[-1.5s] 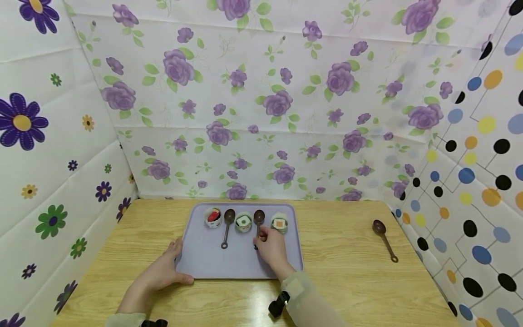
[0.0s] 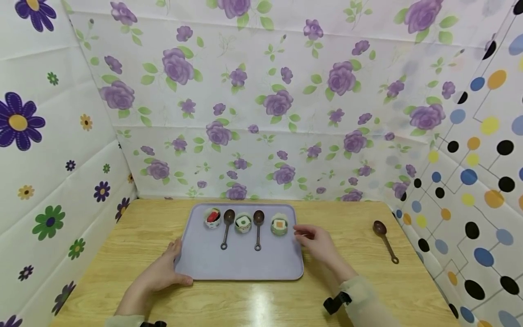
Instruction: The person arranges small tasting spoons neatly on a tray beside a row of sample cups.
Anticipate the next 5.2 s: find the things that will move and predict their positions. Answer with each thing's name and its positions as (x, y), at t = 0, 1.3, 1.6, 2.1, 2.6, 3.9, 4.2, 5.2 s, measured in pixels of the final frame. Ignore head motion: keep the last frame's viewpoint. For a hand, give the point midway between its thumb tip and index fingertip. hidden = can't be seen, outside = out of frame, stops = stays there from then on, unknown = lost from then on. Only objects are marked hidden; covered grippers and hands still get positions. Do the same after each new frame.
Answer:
right hand: (291, 230) (378, 232) (382, 234) (381, 238) stops

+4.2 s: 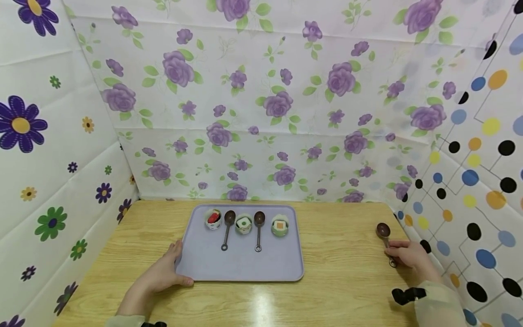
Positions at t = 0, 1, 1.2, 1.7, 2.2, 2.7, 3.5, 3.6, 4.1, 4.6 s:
dark brown tasting spoon: (387, 243) (388, 241) (386, 241) (374, 238) (359, 236) (336, 233) (304, 230) (302, 229) (297, 229) (295, 228)
right hand: (379, 243) (381, 241) (378, 242) (366, 239) (352, 235) (330, 233) (300, 230) (297, 229) (292, 229) (290, 228)

